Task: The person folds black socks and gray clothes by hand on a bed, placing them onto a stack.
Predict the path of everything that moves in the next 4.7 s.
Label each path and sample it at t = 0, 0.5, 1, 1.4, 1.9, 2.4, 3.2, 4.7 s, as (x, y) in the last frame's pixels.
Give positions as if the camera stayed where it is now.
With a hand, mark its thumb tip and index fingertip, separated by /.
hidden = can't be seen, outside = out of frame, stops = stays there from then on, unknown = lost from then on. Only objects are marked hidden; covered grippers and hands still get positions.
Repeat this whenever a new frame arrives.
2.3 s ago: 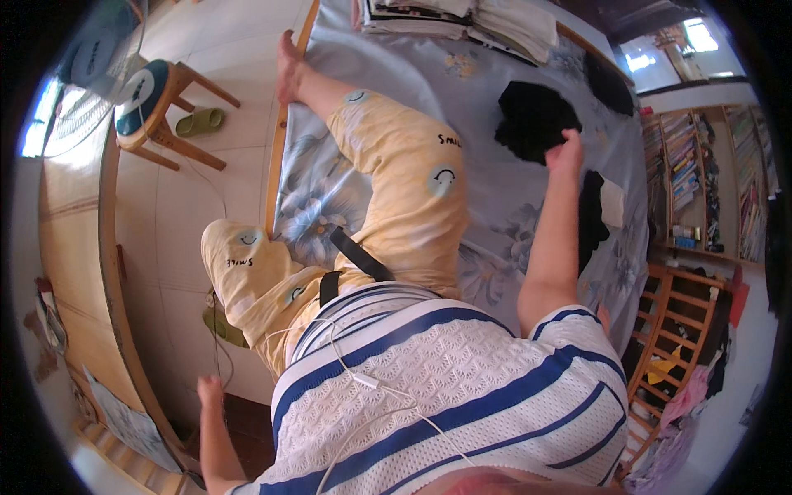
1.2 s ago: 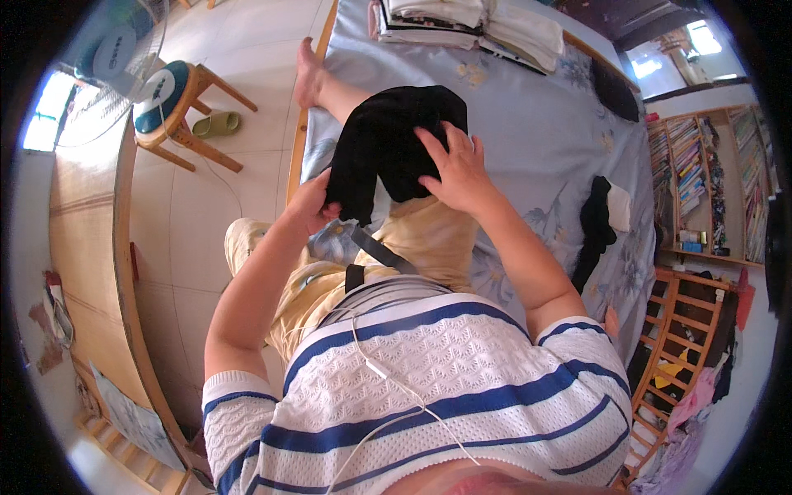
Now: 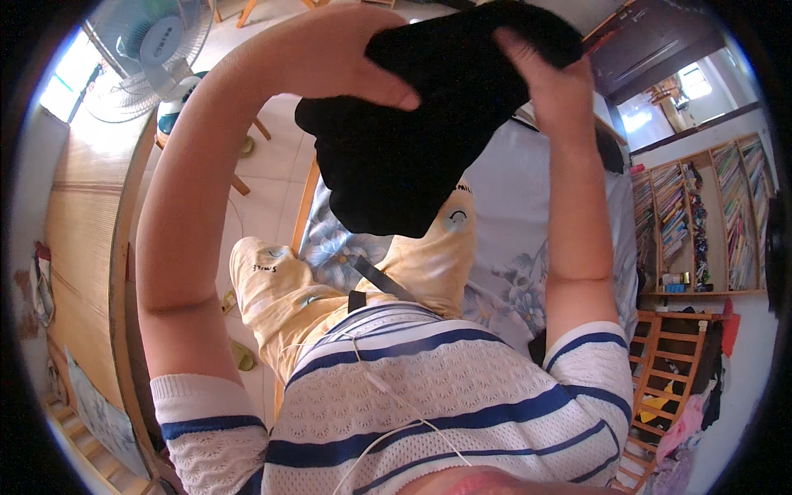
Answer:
black shorts: (415, 118) (532, 87) (618, 142) (449, 200) (430, 205) (480, 138) (429, 256) (406, 247)
left hand: (409, 92)/(414, 55) outside (489, 33)/(502, 22) (347, 217)/(360, 160) (330, 202)/(337, 182) (346, 28)/(347, 9) (322, 289)/(328, 276) (385, 214)/(380, 196)

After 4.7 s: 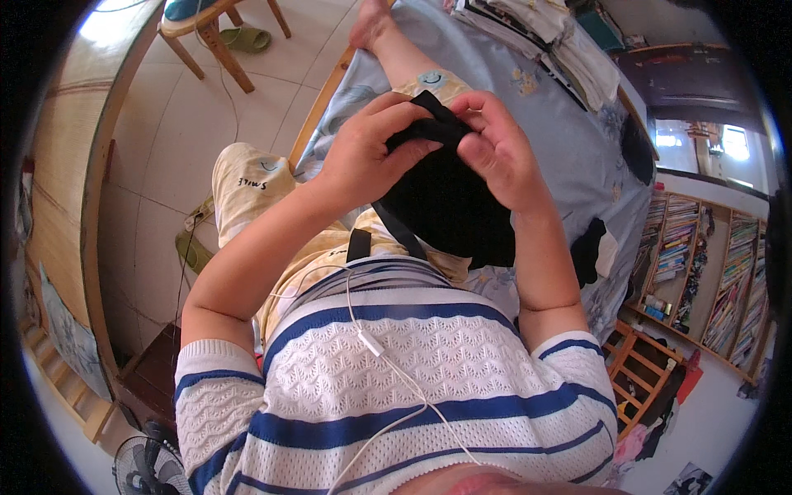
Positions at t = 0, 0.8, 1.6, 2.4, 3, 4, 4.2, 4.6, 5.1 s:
black shorts: (448, 198) (455, 185) (443, 181) stops
left hand: (429, 148)/(430, 123) (408, 206)/(411, 183) (395, 207)/(386, 190) (392, 206)/(374, 193) (392, 208)/(379, 195) (391, 209)/(372, 196) (390, 210)/(370, 198) stops
right hand: (449, 140)/(454, 111) (475, 141)/(477, 107) (477, 129)/(478, 96) (469, 129)/(471, 98) (466, 133)/(465, 103) unknown

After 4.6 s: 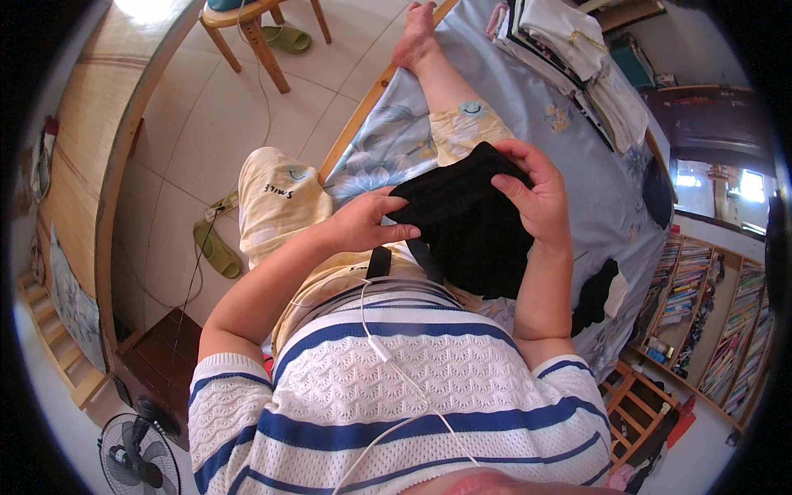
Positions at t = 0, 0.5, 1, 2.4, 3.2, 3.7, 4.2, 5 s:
black shorts: (469, 220) (467, 220) (467, 219) (513, 219) (565, 161) (680, 166) (470, 179) (476, 179)
left hand: (417, 237)/(395, 221) (416, 237)/(393, 223) (414, 238)/(396, 222) (376, 261)/(400, 181) (617, 110)/(608, 52) unknown
right hand: (494, 177)/(497, 145) (492, 177)/(494, 145) (490, 178)/(493, 147) (536, 166)/(540, 139) (554, 213)/(572, 169) (706, 296)/(727, 293) (551, 245)/(551, 235) (579, 284)/(583, 280)

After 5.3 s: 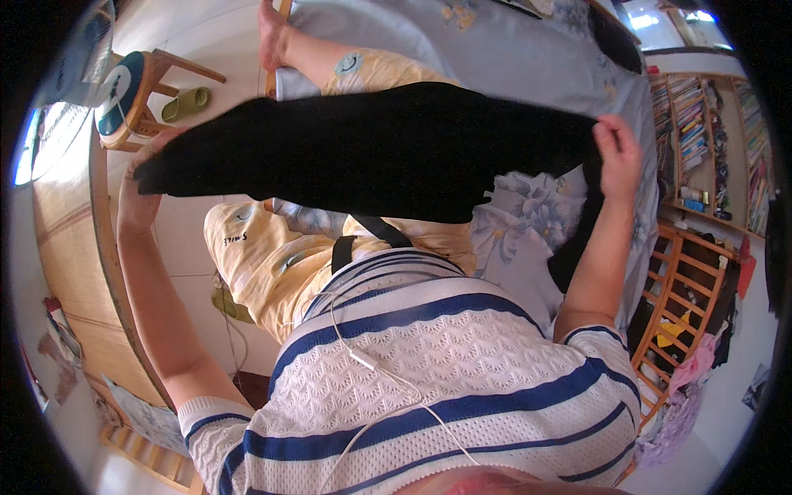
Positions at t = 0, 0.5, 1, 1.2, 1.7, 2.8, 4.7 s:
black shorts: (365, 151) (351, 150) (336, 141) (333, 146) (337, 145) (349, 147) (447, 65)
left hand: (168, 161)/(183, 134) (188, 161)/(202, 138) (177, 155)/(177, 119) (178, 149)/(179, 117) (176, 146)/(178, 116) (181, 149)/(184, 121) outside
right hand: (599, 128)/(601, 121) (531, 167)/(534, 158) (530, 141)/(531, 132) (498, 174)/(499, 164) (465, 180)/(467, 164) (476, 200)/(479, 186) (613, 117)/(613, 105)

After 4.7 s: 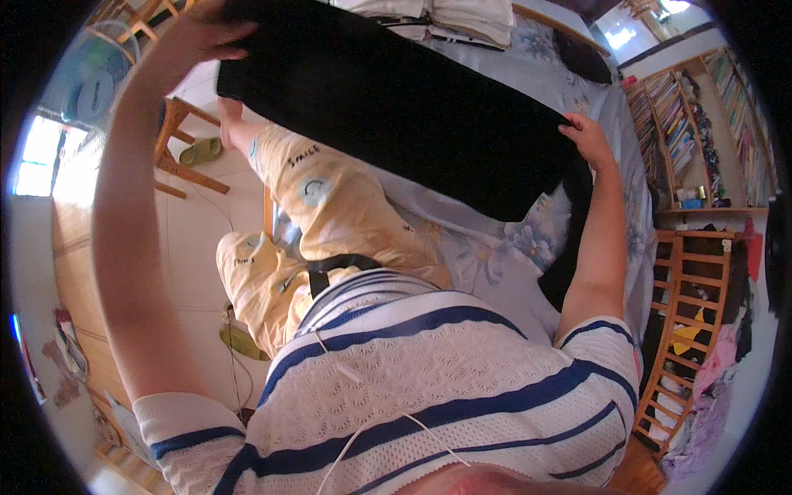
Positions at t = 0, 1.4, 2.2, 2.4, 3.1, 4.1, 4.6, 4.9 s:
black shorts: (396, 105) (433, 96) (469, 121) (469, 120) (472, 114) (472, 132) stops
left hand: (205, 30)/(225, 19) (326, 93)/(348, 84) (363, 138)/(368, 124) (361, 139)/(365, 128) (361, 134)/(363, 130) stops
right hand: (568, 125)/(567, 114) (357, 122)/(376, 91) (472, 127)/(460, 124) (461, 137)/(452, 139) (417, 118)/(424, 119) (504, 138)/(511, 136) (441, 115)/(459, 100) (437, 103)/(458, 87)

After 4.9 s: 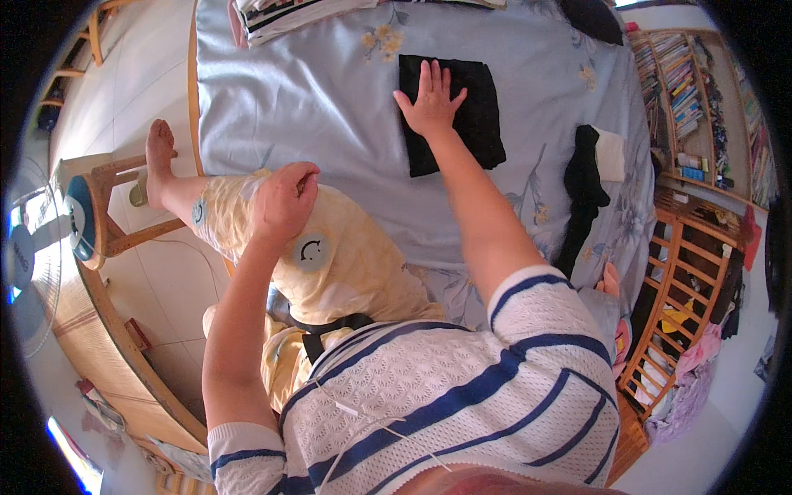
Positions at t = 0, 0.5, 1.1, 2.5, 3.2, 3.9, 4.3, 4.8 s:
black shorts: (454, 115) (442, 110) (447, 110) (427, 220) (410, 75) outside outside outside
left hand: (311, 178)/(312, 173) (311, 172)/(311, 167) (310, 175)/(313, 168) (369, 263)/(376, 248) (322, 82)/(339, 87) outside (249, 2)/(230, 12) (286, 215)/(286, 200)
right hand: (403, 89)/(430, 61) (480, 116)/(501, 115) (473, 112)/(466, 105) (517, 205)/(488, 196) (492, 56)/(487, 52) outside outside (568, 236)/(575, 239)

